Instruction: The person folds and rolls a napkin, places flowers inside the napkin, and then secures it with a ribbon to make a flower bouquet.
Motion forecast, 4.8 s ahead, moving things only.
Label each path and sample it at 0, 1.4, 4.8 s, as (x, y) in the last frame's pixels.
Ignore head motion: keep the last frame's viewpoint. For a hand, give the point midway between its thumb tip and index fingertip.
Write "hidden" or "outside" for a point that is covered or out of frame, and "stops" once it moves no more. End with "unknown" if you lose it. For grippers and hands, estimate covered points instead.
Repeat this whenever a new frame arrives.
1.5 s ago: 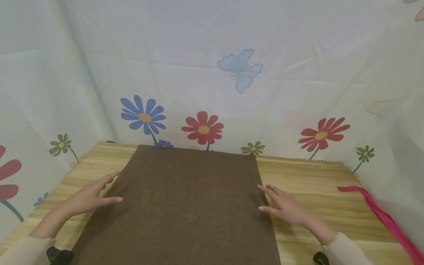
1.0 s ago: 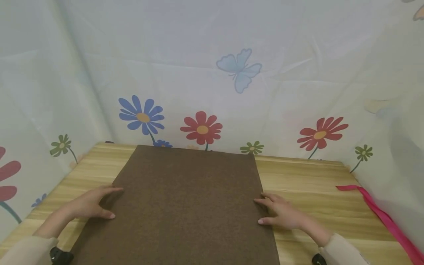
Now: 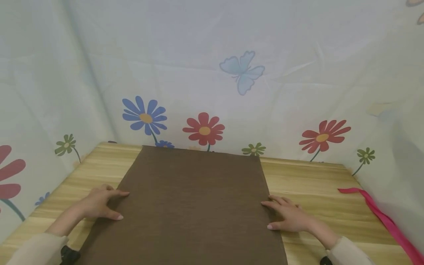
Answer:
brown cloth napkin: (193, 208) (231, 210) (232, 211)
left hand: (124, 204) (164, 207) (148, 231)
right hand: (259, 211) (298, 218) (315, 254)

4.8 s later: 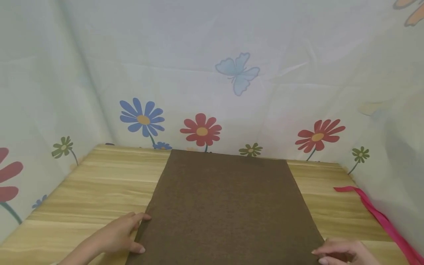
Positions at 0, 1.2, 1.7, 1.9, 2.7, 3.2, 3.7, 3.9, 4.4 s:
brown cloth napkin: (229, 210) (218, 206) (209, 202) (206, 201) stops
left hand: (145, 231) (144, 234) (144, 235) (144, 235) (145, 234) (145, 235) (164, 231) (168, 234) (168, 234)
right hand: (310, 250) (236, 176) (214, 155) (205, 151) (192, 163) (195, 164) (230, 169) (239, 171) (242, 172)

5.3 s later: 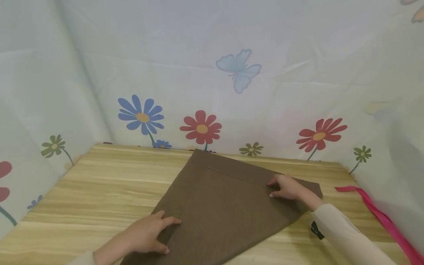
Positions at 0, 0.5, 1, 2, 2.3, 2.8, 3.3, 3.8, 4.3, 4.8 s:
brown cloth napkin: (217, 210) (232, 218) (239, 220) (238, 219) (238, 219) (238, 219) (238, 218) (235, 214) stops
left hand: (172, 234) (177, 229) (178, 228) (167, 247) (167, 247) (168, 247) (164, 239) (159, 222) (159, 213) (158, 214)
right hand: (263, 189) (283, 209) (293, 222) (245, 182) (242, 182) (244, 176) (242, 163) (239, 155) (239, 153) (238, 157)

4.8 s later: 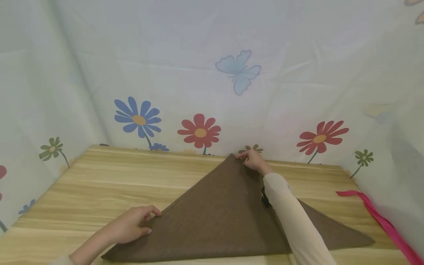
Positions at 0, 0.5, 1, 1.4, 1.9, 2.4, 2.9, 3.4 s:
brown cloth napkin: (234, 217) (233, 217) (232, 219) (231, 219) (232, 219) (231, 216) (223, 206) (220, 200)
left hand: (155, 222) (155, 223) (154, 221) (154, 226) (154, 232) (154, 237) (159, 253) (170, 257)
right hand: (238, 160) (237, 163) (251, 175) (288, 209) (311, 231) (308, 224) (292, 195) (279, 177)

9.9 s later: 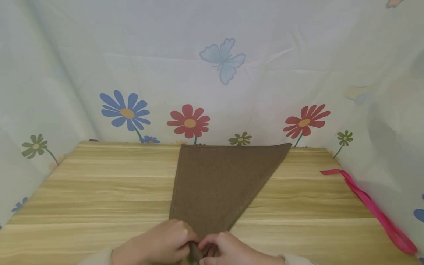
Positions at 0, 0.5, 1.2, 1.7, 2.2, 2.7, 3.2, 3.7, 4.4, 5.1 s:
left hand: (190, 243) (193, 237) (193, 239) (193, 236) (200, 232) (206, 227) (210, 224) (210, 232) (212, 229) (215, 219)
right hand: (196, 253) (203, 239) (203, 244) (202, 245) (209, 243) (213, 238) (218, 231) (220, 230) (219, 232) (221, 226)

